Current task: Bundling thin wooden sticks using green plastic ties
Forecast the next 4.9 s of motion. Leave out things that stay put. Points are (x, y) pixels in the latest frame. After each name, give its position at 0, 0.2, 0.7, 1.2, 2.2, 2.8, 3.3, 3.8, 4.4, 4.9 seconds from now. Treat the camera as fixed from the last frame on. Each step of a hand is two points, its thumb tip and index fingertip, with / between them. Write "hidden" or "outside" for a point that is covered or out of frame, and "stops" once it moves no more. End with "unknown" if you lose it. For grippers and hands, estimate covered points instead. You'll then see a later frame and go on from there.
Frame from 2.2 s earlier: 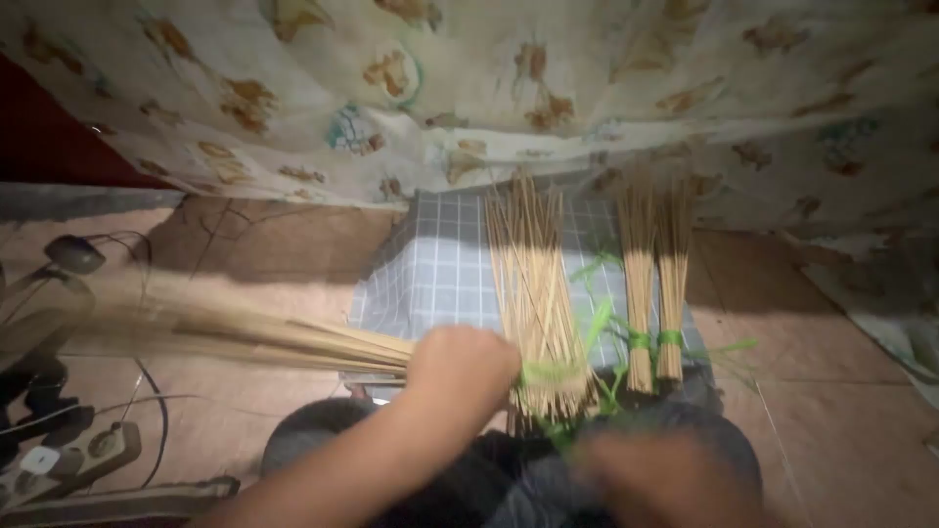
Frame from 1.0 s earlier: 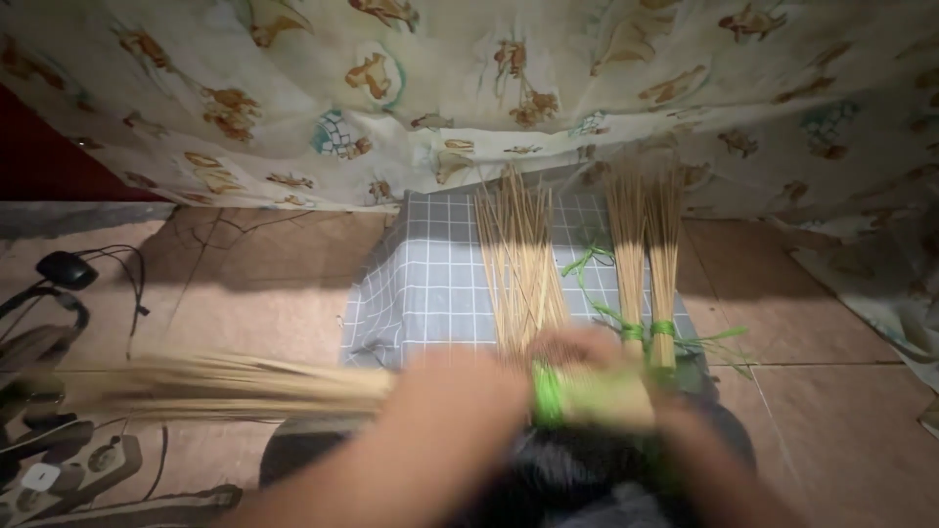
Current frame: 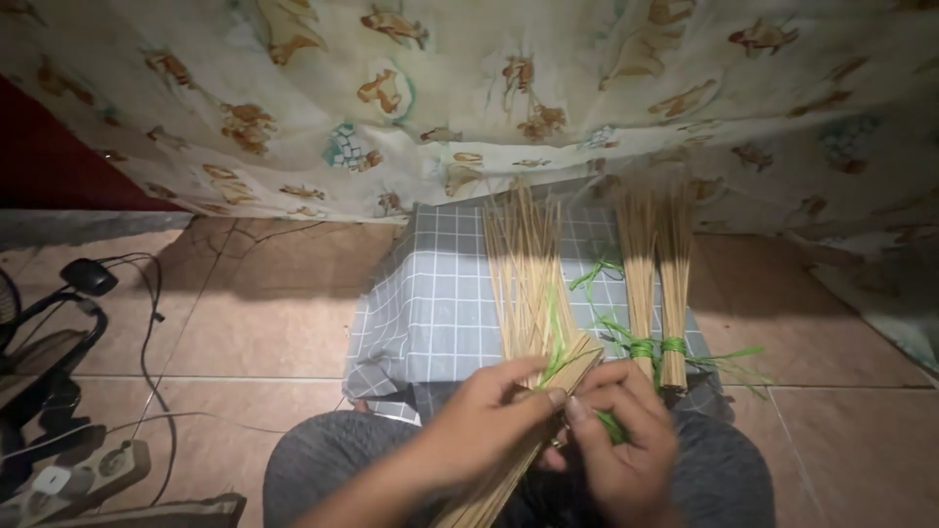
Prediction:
bundle of thin wooden sticks: (514, 455) (529, 427) (533, 395) (528, 412) (518, 415) (532, 408) (525, 422) (517, 422) (522, 429) (523, 415)
green plastic tie: (565, 378) (570, 357) (558, 345) (556, 342) (546, 382) (560, 357) (552, 354) (558, 347) (570, 338) (556, 345)
left hand: (554, 399)/(555, 361) (564, 380)/(585, 376) (553, 317)/(563, 334) (540, 315)/(546, 319) (540, 323)/(523, 341) (545, 333)/(551, 359) (570, 359)/(565, 351) (559, 353)/(557, 347) (554, 350)/(556, 332) (548, 355)/(558, 355)
right hand: (573, 412)/(570, 421) (585, 392)/(583, 407) (579, 347)/(576, 359) (580, 357)/(568, 320) (547, 358)/(544, 341) (571, 336)/(565, 334) (573, 329)/(565, 326) (576, 324)/(565, 333) (573, 328)/(579, 291) (568, 356)/(589, 309)

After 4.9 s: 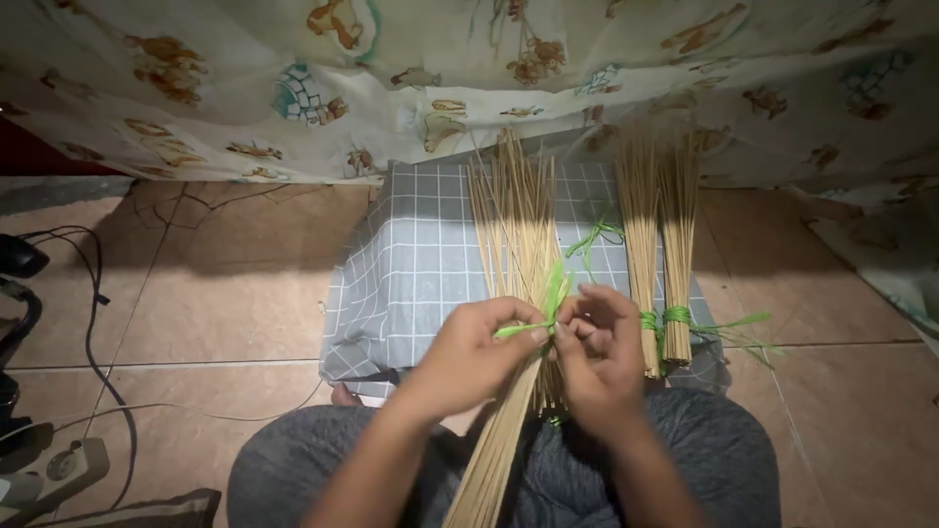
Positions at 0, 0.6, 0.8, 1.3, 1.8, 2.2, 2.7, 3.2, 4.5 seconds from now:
bundle of thin wooden sticks: (509, 422) (501, 419) (502, 419) (490, 410) (533, 422) (742, 260) (681, 244) (653, 235) (653, 235)
green plastic tie: (544, 327) (532, 329) (537, 329) (512, 332) (556, 298) (613, 319) (673, 341) (670, 317) (670, 317)
left hand: (536, 339)/(546, 338) (535, 322)/(541, 329) (536, 323)/(535, 330) (494, 301)/(503, 268) (484, 301)/(483, 252) (386, 240)/(398, 231) (496, 299)/(491, 285) (572, 361)/(587, 364) (572, 362)/(575, 380)
right hand: (557, 336)/(582, 284) (552, 335)/(550, 318) (558, 337)/(553, 341) (561, 345)/(562, 367) (556, 358)/(541, 334) (757, 386)/(777, 370) (652, 296)/(678, 281) (545, 359)/(540, 321) (619, 349)/(575, 321)

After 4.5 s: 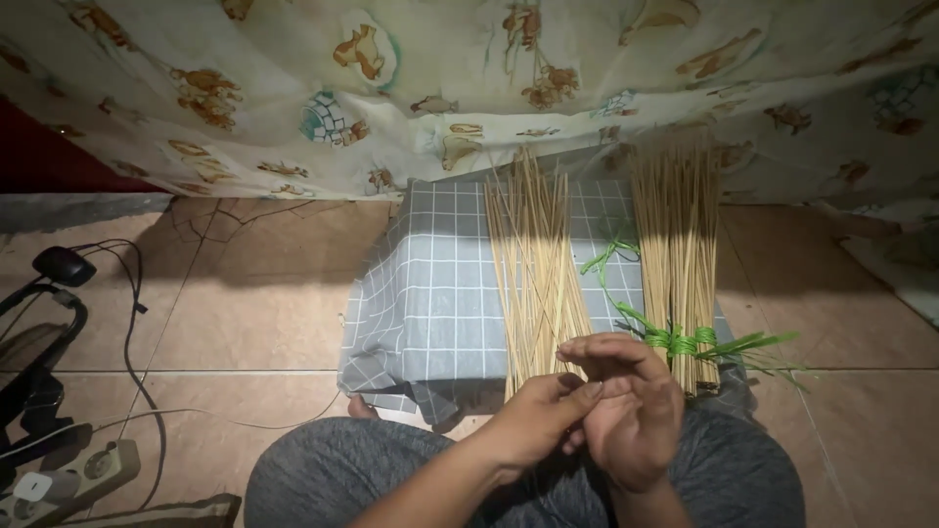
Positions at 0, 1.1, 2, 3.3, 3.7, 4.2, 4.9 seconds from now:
left hand: (593, 389)/(595, 408) (645, 427)/(617, 374) (650, 436)/(641, 404) (641, 430)/(636, 412) (645, 434)/(648, 408) (648, 436)/(636, 406) (575, 376)/(560, 364)
right hand: (640, 379)/(595, 349) (745, 307)/(750, 271) (791, 295)/(817, 278) (786, 295)/(817, 278) (801, 295)/(832, 278) (795, 286)/(814, 277) (676, 327)/(601, 302)

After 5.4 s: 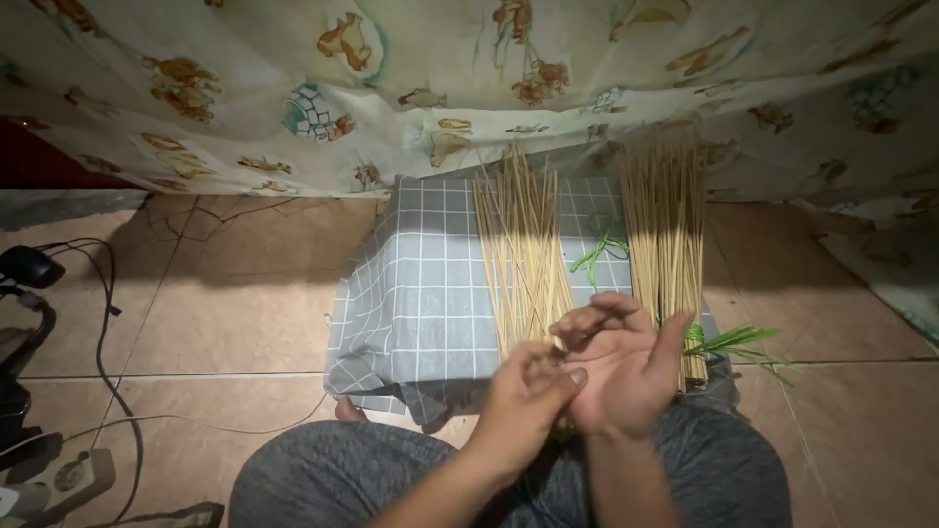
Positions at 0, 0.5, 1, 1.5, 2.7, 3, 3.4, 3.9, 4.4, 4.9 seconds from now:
bundle of thin wooden sticks: (524, 279) (524, 279) (533, 296) (544, 299) (498, 302) (477, 195) (539, 172) (638, 219) (632, 178) (620, 188)
left hand: (574, 382)/(562, 360) (509, 368)/(481, 358) (530, 381)/(512, 336) (526, 389)/(544, 361) (512, 315)/(510, 305) (534, 262)/(529, 260) (530, 271)/(516, 281) (541, 338)/(544, 328) (541, 307)/(533, 308) (546, 299)/(553, 296)
right hand: (691, 318)/(603, 304) (571, 348)/(604, 332) (548, 352)/(556, 333) (541, 355)/(556, 334) (513, 406)/(511, 359) (515, 377)/(552, 315) (584, 349)/(599, 304) (503, 268)/(540, 219) (497, 259)/(511, 253) (513, 309)/(597, 198)

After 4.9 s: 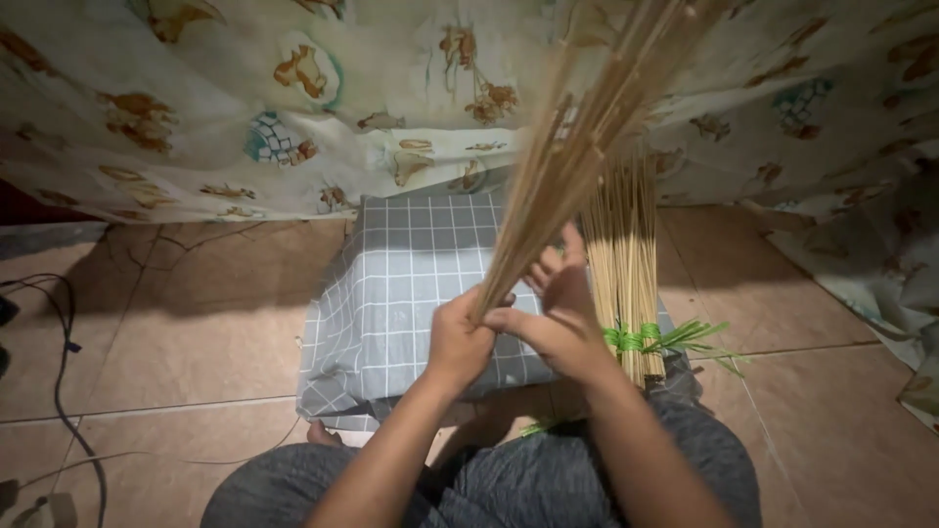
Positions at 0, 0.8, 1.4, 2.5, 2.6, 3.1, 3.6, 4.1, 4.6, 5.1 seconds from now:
bundle of thin wooden sticks: (543, 198) (577, 196) (476, 189) (378, 210) (363, 209) (315, 309) (373, 369) (353, 394) (357, 416) (363, 379)
green plastic tie: (555, 273) (555, 273) (555, 273) (555, 273) (555, 273) (555, 273) (579, 282) (553, 302) (568, 325) (517, 296)
left hand: (504, 305)/(511, 302) (512, 316)/(504, 323) (489, 289)/(488, 288) (482, 278)/(515, 302) (468, 268)/(483, 318) (466, 366)/(453, 341) (460, 377)/(463, 342) (477, 411)/(463, 406) (543, 460)/(519, 377) (497, 370)/(527, 371)
right hand: (462, 316)/(542, 207) (463, 257)/(479, 245) (598, 399)/(603, 395) (480, 386)/(478, 387) (474, 378)/(481, 384) (494, 408)/(488, 398) (639, 289)/(507, 276) (529, 335)/(524, 314) (563, 352)/(545, 340) (537, 380)/(518, 350)

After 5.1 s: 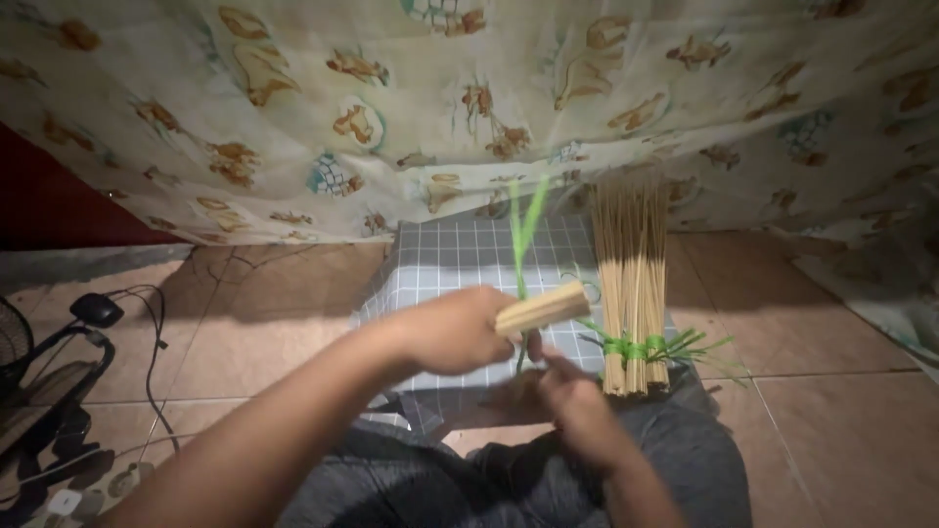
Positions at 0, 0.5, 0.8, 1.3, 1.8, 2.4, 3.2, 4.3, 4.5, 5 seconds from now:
bundle of thin wooden sticks: (396, 348) (306, 328) (310, 347) (297, 360) (309, 370) (310, 378) (373, 399) (319, 414) (296, 397) (312, 415)
green plastic tie: (522, 293) (495, 310) (528, 357) (499, 360) (511, 374) (514, 389) (549, 433) (519, 386) (495, 411) (504, 404)
left hand: (501, 347)/(527, 353) (459, 297)/(452, 300) (494, 374)/(487, 365) (470, 357)/(463, 362) (477, 365)/(469, 368) (478, 381)/(471, 382) (512, 422)/(506, 411) (479, 389)/(469, 381) (471, 401)/(463, 407) (471, 394)/(463, 389)
right hand: (548, 376)/(535, 354) (568, 429)/(560, 422) (551, 262)/(541, 254) (589, 423)/(552, 392) (560, 477)/(558, 474) (562, 467)/(561, 464) (550, 377)/(538, 380) (504, 463)/(476, 461) (567, 515)/(550, 503) (543, 505)/(525, 478)

